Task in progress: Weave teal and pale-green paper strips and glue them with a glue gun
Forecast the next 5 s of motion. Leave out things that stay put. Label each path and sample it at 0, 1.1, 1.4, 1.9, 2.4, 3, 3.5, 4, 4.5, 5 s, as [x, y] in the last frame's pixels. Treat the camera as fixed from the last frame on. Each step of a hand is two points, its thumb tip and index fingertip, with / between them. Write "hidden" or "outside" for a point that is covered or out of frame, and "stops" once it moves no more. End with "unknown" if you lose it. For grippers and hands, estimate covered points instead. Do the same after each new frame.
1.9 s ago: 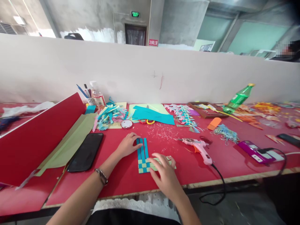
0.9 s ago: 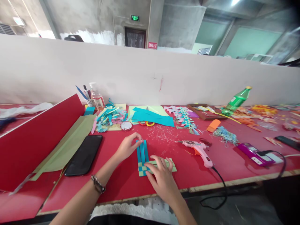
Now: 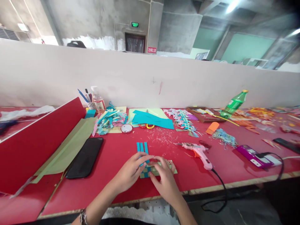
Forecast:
pink glue gun: [199, 151] [199, 151] [199, 151] [199, 151] [199, 151] [198, 148] [169, 141] [171, 138] [178, 133] [176, 136]
left hand: [146, 164]/[154, 158] [144, 165]/[149, 162] [143, 169]/[149, 167] [138, 171]/[146, 166] [140, 174]/[145, 170] [138, 172]/[144, 169] [140, 176]/[145, 173] [138, 176]/[145, 170] [144, 145]/[147, 141] [142, 164]/[147, 159]
right hand: [153, 171]/[149, 166] [153, 182]/[149, 177] [151, 176]/[147, 176] [150, 171]/[145, 170] [149, 172]/[149, 172] [203, 157]/[205, 156] [168, 152]/[173, 142] [170, 147]/[175, 139] [176, 143]/[178, 137] [176, 145]/[179, 139]

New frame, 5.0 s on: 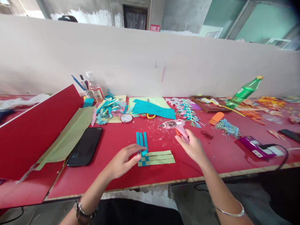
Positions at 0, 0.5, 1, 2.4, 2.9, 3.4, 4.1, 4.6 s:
pink glue gun: [178, 127] [164, 134] [160, 138] [159, 138] [159, 138] [159, 134] [158, 130] [156, 126]
left hand: [141, 155]/[147, 150] [140, 169]/[148, 167] stops
right hand: [177, 136]/[180, 130] [167, 144]/[168, 133] [165, 147]/[164, 136] [166, 145]/[163, 136] [167, 145]/[163, 137] [165, 141]/[162, 133] [164, 136]/[162, 129] [161, 131]/[161, 127]

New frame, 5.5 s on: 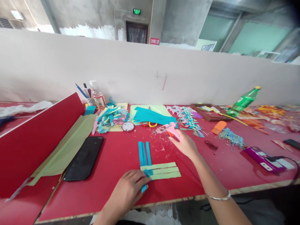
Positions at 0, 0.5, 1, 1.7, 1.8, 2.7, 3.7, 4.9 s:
pink glue gun: [170, 129] [192, 136] [191, 136] [193, 139] stops
left hand: [145, 185]/[152, 180] [144, 163]/[143, 163] [136, 168]/[136, 157] [141, 169]/[137, 170] [141, 170]/[137, 169] [143, 173]/[141, 173] stops
right hand: [171, 137]/[174, 130] [191, 142]/[195, 138] [191, 142]/[196, 138] [145, 165]/[142, 166] [144, 160]/[141, 161] [145, 146]/[143, 147] [146, 152]/[144, 153] [145, 145]/[142, 145]

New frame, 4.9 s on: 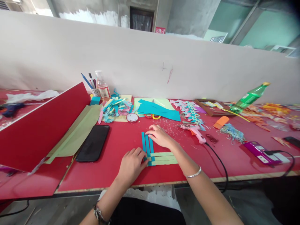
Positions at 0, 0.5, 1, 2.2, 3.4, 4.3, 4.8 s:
woven teal and pale-green paper strips: [151, 156] [152, 156] [151, 155] [140, 147] [143, 152] stops
left hand: [146, 159]/[144, 158] [147, 159]/[145, 154] [150, 165]/[146, 159] [134, 147]/[133, 142] [137, 161]/[139, 161] [137, 159]/[138, 155] [146, 157]/[141, 155]
right hand: [149, 135]/[146, 135] [158, 135]/[149, 134] [183, 147]/[178, 148] [195, 149]/[190, 148] [154, 161]/[153, 153] [164, 150]/[162, 148] [157, 149]/[153, 140]

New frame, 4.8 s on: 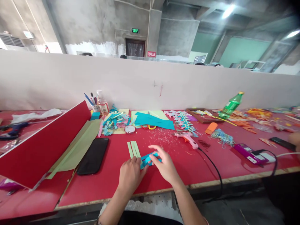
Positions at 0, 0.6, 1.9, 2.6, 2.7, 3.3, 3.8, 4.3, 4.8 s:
pink glue gun: [187, 137] [187, 137] [160, 154] [160, 154] [161, 154] [167, 153] [174, 152] [179, 150] [184, 150]
left hand: [143, 165]/[139, 164] [132, 161]/[131, 168] stops
right hand: [152, 155]/[149, 148] [192, 141]/[192, 143] [164, 165]/[167, 156] [166, 165]/[168, 156] [167, 165]/[168, 157] [173, 163]/[174, 156] [180, 161]/[181, 154] [185, 160]/[185, 152] [190, 160]/[191, 154]

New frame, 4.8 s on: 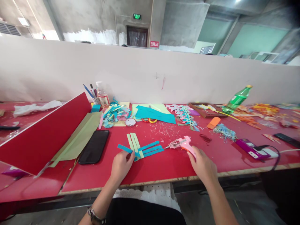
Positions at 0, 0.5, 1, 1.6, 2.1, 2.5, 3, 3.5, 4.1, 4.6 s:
left hand: [133, 152]/[131, 161] [137, 156]/[138, 158] [136, 160]/[140, 160] [136, 159]/[139, 160] [136, 160]/[139, 160] [136, 159]/[139, 160] [136, 159]/[140, 160] [136, 159]/[141, 157] [142, 148]/[142, 144] [136, 144]/[137, 148]
right hand: [190, 153]/[192, 147] [185, 145]/[189, 141] [146, 164]/[142, 158] [157, 160]/[153, 154] [163, 157]/[160, 152] [164, 157]/[162, 150] [153, 145]/[144, 143] [150, 146]/[150, 147] [141, 144]/[144, 148] [184, 140]/[185, 137]

